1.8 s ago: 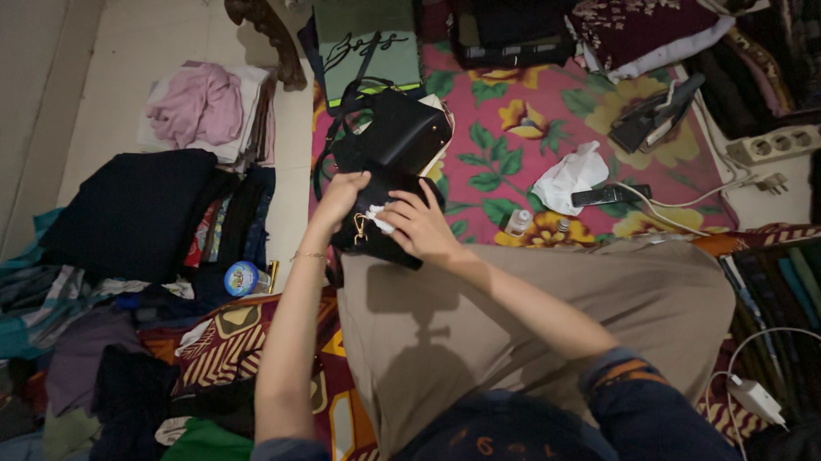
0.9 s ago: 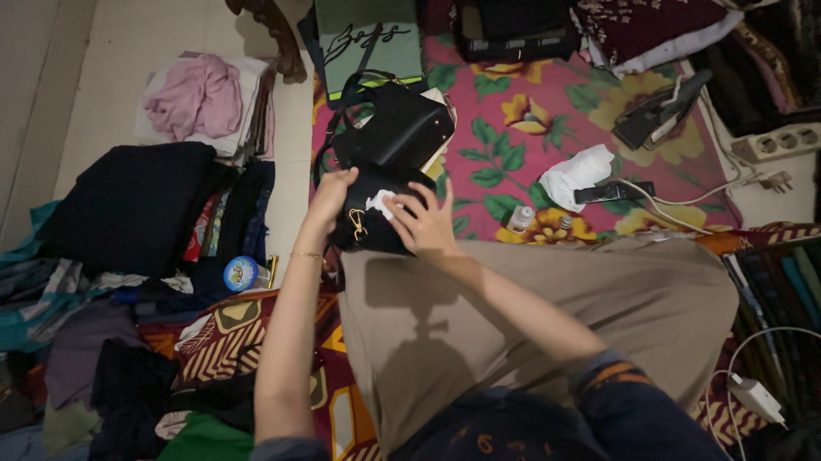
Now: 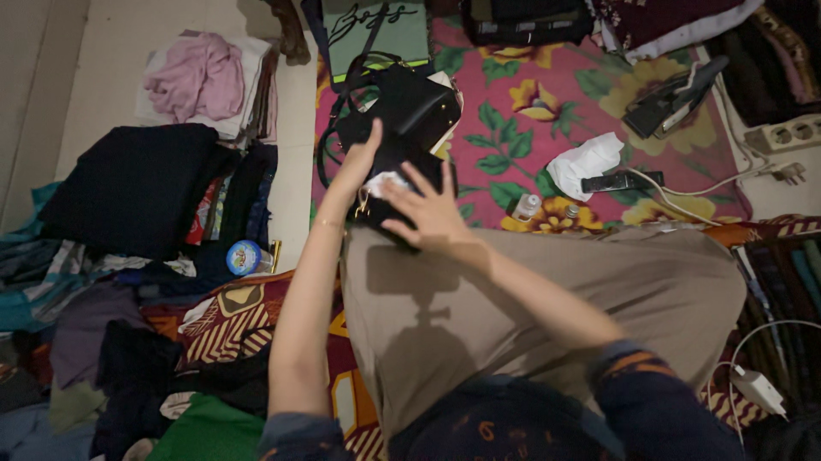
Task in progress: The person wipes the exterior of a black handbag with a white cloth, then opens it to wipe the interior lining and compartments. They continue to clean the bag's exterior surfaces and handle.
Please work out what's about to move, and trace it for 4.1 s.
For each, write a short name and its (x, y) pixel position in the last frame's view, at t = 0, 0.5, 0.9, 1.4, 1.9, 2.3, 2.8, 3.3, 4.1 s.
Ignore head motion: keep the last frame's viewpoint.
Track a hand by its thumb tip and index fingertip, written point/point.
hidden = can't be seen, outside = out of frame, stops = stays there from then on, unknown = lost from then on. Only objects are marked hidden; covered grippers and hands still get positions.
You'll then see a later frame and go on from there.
small black handbag with gold clasp: (398, 192) (431, 160) (454, 170) (445, 162) (422, 186) (410, 201) (409, 204) (398, 206) (363, 219)
small crumpled white wipe: (384, 184) (441, 122) (468, 114) (420, 163) (455, 157) (403, 195) (390, 210) (406, 217) (392, 214)
left hand: (377, 123)/(385, 160) (430, 84)/(428, 118) (455, 96)/(448, 129) (435, 102)/(441, 126) (419, 139)/(421, 128) (408, 156)/(413, 138) (390, 172)/(393, 165) (374, 177)/(378, 175) (331, 211)/(344, 200)
right hand: (388, 221)/(385, 184) (432, 169)/(441, 132) (451, 166)/(464, 126) (423, 210)/(424, 160) (444, 205)/(449, 172) (409, 246)/(406, 198) (396, 255)/(393, 213) (408, 259)/(406, 218) (388, 253)/(393, 214)

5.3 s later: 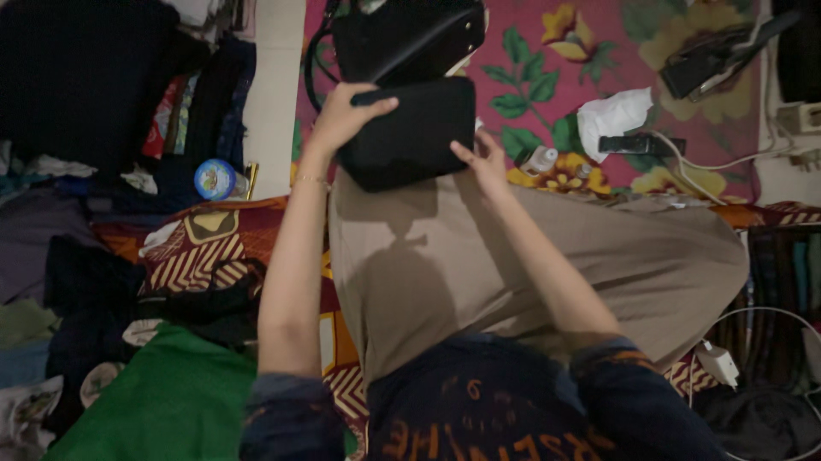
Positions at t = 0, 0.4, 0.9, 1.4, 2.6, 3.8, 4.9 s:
small black handbag with gold clasp: (408, 132) (397, 154) (399, 153) (397, 158) (415, 132) (431, 119) (491, 99)
small crumpled white wipe: (478, 125) (472, 126) (465, 127) (486, 108) hidden hidden hidden
left hand: (390, 107)/(382, 105) (395, 128)/(382, 122) (389, 137)/(384, 129) (381, 132)/(377, 128) (380, 128)/(340, 79) (406, 137)/(375, 88) (437, 107)/(430, 81)
right hand: (452, 148)/(459, 132) (433, 149)/(452, 133) (453, 134)/(458, 125) (483, 113)/(490, 91) (460, 106)/(454, 96) (459, 126)/(478, 92) (528, 122)/(542, 58)

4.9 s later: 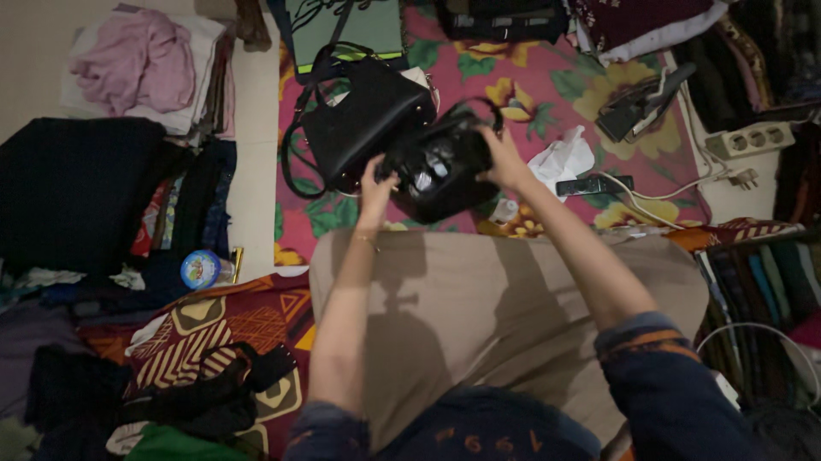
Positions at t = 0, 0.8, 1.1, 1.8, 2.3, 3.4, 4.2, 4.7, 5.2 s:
small black handbag with gold clasp: (440, 165) (451, 172) (451, 172) (449, 176) (454, 176) (453, 174) (448, 172) (456, 171) (455, 168)
small crumpled white wipe: hidden hidden hidden (495, 162) (458, 183) hidden hidden hidden hidden
left hand: (396, 176)/(387, 156) (394, 174)/(374, 160) (410, 170)/(392, 147) (414, 152)/(404, 140) (428, 157)/(426, 133) (444, 159)/(441, 131) (421, 178)/(417, 167) (449, 188)/(449, 182) (454, 196)/(454, 195)
right hand: (477, 181)/(477, 128) (528, 160)/(523, 143) (500, 164)/(520, 135) (486, 160)/(482, 151) (443, 199)/(445, 180) (440, 178)/(459, 146) (461, 179)/(461, 178) (459, 186)/(460, 188) (438, 164)/(459, 145)

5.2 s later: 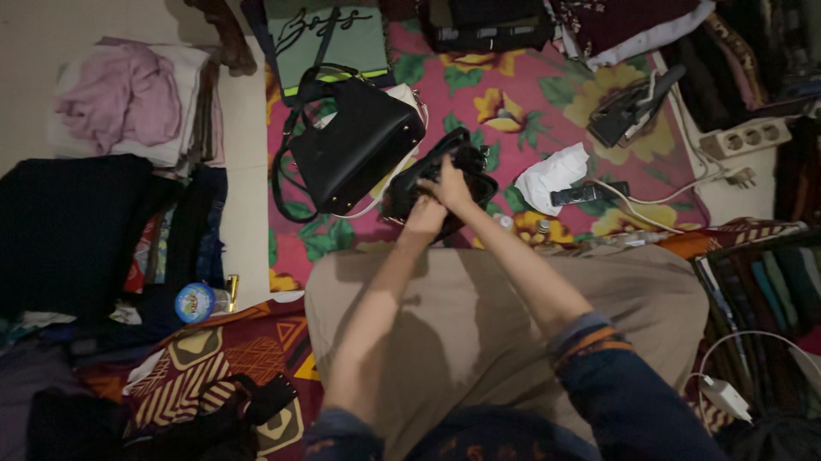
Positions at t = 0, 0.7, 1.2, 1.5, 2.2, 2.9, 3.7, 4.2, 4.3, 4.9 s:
small black handbag with gold clasp: (439, 183) (435, 203) (423, 198) (432, 194) (427, 197) (428, 203) stops
left hand: (439, 212)/(440, 210) (405, 207)/(403, 195) (422, 222)/(427, 211) (423, 229)/(430, 229) (423, 228)/(430, 230) (428, 209)/(425, 195) (430, 198)/(434, 181) (445, 191)/(441, 183) (440, 190)/(431, 182) (421, 189)/(422, 165)
right hand: (420, 181)/(440, 160) (451, 219)/(443, 217) (457, 193)/(446, 181) (453, 160)/(461, 140) (437, 180)/(447, 164) (453, 202)/(453, 189) (476, 193)/(476, 169) (478, 177)/(481, 172) (487, 167)/(487, 169) (495, 162)/(489, 167)

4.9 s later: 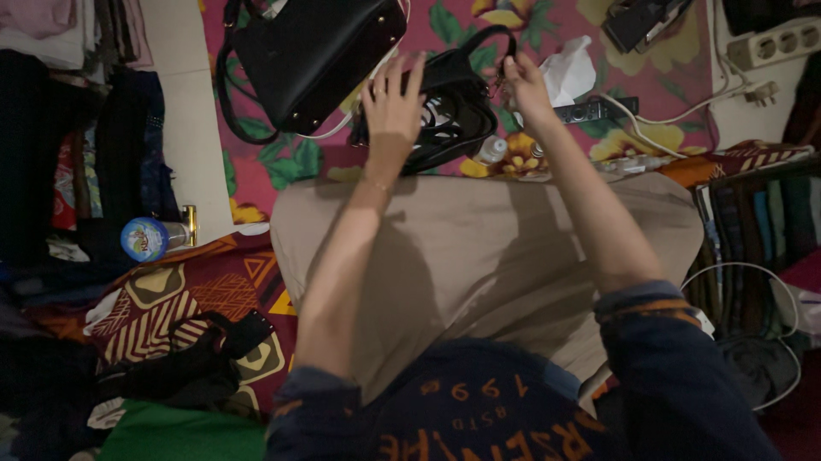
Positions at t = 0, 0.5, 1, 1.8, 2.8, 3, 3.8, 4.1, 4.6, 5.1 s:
left hand: (418, 94)/(421, 61) (448, 98)/(435, 75) (443, 94)/(441, 64) (389, 101)/(390, 89) (350, 138)/(348, 121) (346, 114)/(346, 104) (376, 92)/(374, 85) (389, 80)/(387, 64) (378, 82)/(373, 75) (404, 82)/(407, 73)
right hand: (509, 59)/(501, 66) (498, 61)/(494, 64) (488, 58)/(495, 47) (484, 65)/(488, 57) (495, 57)/(502, 52) (493, 53)/(500, 45) (488, 53)/(489, 54) (472, 63)/(469, 45) (478, 69)/(475, 63) (484, 57)/(489, 43)

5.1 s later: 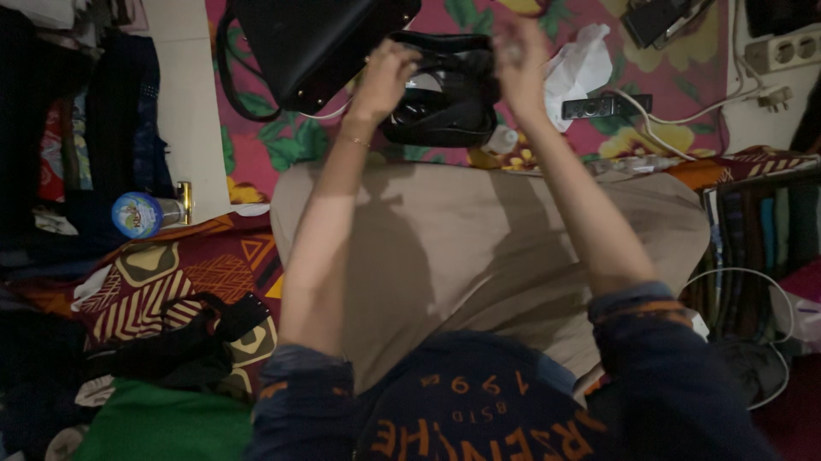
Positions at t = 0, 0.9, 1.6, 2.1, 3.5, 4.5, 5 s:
small black handbag with gold clasp: (437, 92) (436, 93) (432, 97) (429, 103) stops
small crumpled white wipe: (512, 54) hidden hidden hidden hidden (505, 101) hidden
left hand: (414, 68)/(418, 57) (419, 50)/(409, 27) (426, 123)/(427, 119) (407, 110)/(410, 101) (389, 120)/(394, 91) (455, 110)/(472, 76) (421, 94)/(442, 66)
right hand: (500, 46)/(506, 31) (448, 125)/(443, 117) (459, 129)/(464, 120) (474, 128)/(490, 112) (467, 108)/(464, 91) (480, 109)/(489, 88) (489, 87)/(496, 78)

